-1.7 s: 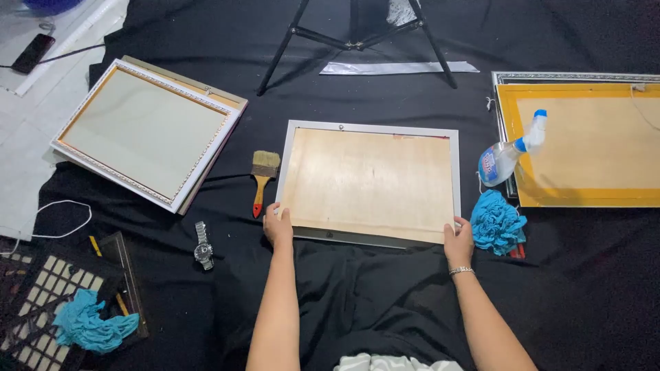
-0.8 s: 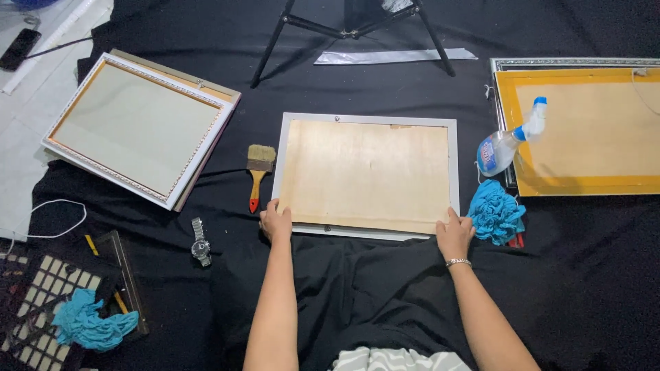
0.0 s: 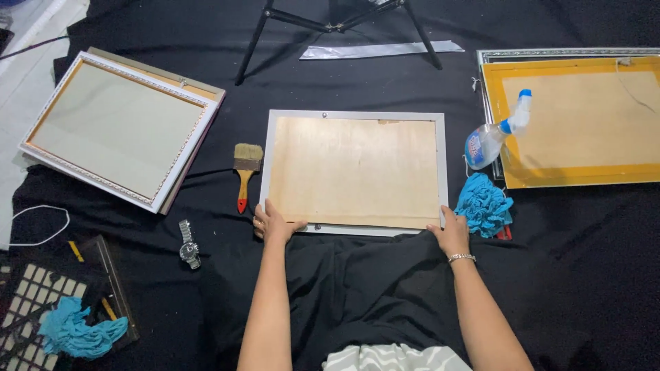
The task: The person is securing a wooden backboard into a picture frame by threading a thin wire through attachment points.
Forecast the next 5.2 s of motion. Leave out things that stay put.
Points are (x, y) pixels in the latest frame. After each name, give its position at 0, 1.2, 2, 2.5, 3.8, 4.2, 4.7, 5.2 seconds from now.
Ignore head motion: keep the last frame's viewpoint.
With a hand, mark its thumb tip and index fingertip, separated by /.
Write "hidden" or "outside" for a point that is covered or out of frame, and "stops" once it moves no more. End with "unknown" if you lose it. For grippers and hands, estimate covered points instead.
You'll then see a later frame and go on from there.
left hand: (305, 223)/(266, 200) (302, 218)/(276, 193) (400, 243)/(393, 228) (401, 242)/(392, 224) (315, 235)/(310, 214) (259, 211)/(259, 200) (262, 215)/(266, 207) (268, 220)/(270, 212)
right hand: (427, 224)/(442, 207) (443, 228)/(442, 229) (425, 221)/(431, 210) (426, 217)/(434, 211) (433, 216)/(437, 213) (430, 216)/(439, 204) (406, 215)/(428, 199) (408, 214)/(434, 200)

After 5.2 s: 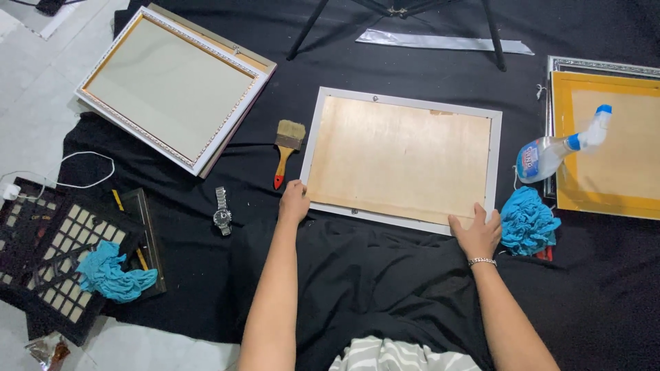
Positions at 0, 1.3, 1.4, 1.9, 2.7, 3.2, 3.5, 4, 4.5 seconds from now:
left hand: (302, 199)/(305, 191) (313, 200)/(304, 188) (313, 201)/(305, 188) (313, 195)/(306, 188) (335, 196)/(327, 175) (337, 156)/(327, 137) (337, 136)/(327, 114) (320, 114)/(323, 108) (323, 120)/(323, 107)

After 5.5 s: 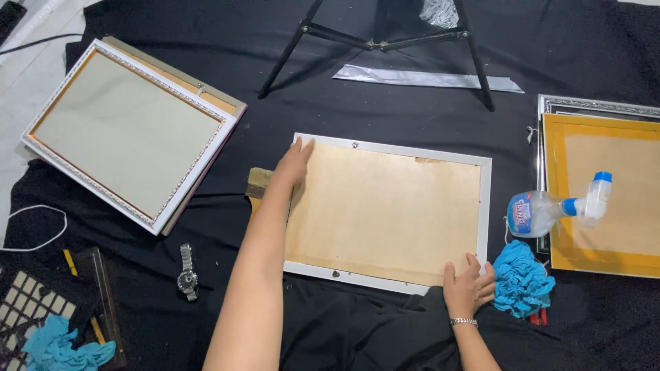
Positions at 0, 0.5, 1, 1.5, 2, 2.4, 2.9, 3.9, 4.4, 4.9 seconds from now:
left hand: (300, 161)/(313, 142) (295, 168)/(301, 158) (297, 168)/(303, 161) (298, 161)/(295, 159) (294, 168)/(288, 161) (295, 171)/(290, 166) (292, 169)/(291, 167) (355, 187)/(353, 144) (348, 182)/(351, 152) (349, 199)/(351, 152)

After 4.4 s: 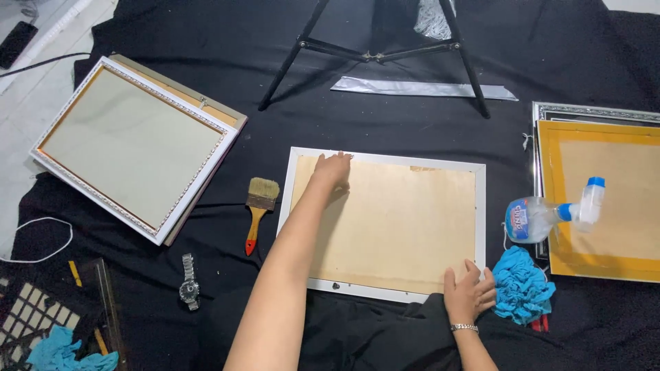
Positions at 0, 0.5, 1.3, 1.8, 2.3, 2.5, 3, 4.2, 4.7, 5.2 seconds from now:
left hand: (345, 188)/(347, 159) (346, 205)/(348, 159) (363, 235)/(338, 212) (359, 234)/(337, 208) (351, 270)/(351, 250) (349, 267)/(350, 252) (347, 263)/(348, 247) (348, 251)/(349, 248) (354, 273)/(346, 247) (365, 279)/(346, 240)
right hand: (447, 272)/(469, 263) (448, 272)/(470, 263) (450, 267)/(469, 260) (445, 269)/(468, 256) (451, 273)/(467, 260) (435, 273)/(435, 267) (407, 281)/(412, 280) (406, 282)/(412, 281) (409, 275)/(412, 275) (421, 264)/(420, 263)

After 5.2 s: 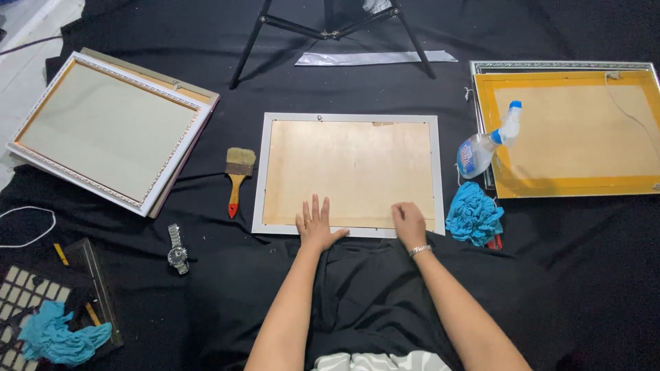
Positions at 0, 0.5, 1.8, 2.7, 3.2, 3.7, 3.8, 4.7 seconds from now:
left hand: (347, 230)/(326, 198) (347, 232)/(327, 199) (346, 232)/(328, 199) (348, 230)/(330, 196) (347, 227)/(328, 194) (341, 212)/(326, 193) (340, 210)/(323, 193) (292, 159)/(284, 147)
right hand: (394, 209)/(394, 209) (420, 166)/(433, 155) (420, 166)/(428, 159) (401, 224)/(403, 215) (414, 233)/(418, 242) (373, 212)/(378, 195) (369, 210)/(374, 191) (371, 192)/(375, 182)

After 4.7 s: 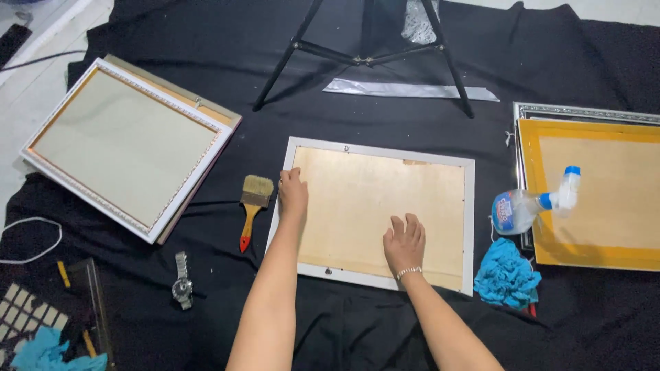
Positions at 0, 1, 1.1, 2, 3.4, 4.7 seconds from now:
left hand: (306, 185)/(299, 171) (304, 156)/(296, 158) (305, 155)/(296, 158) (344, 163)/(344, 152) (397, 171)/(398, 160) (442, 173)/(448, 162)

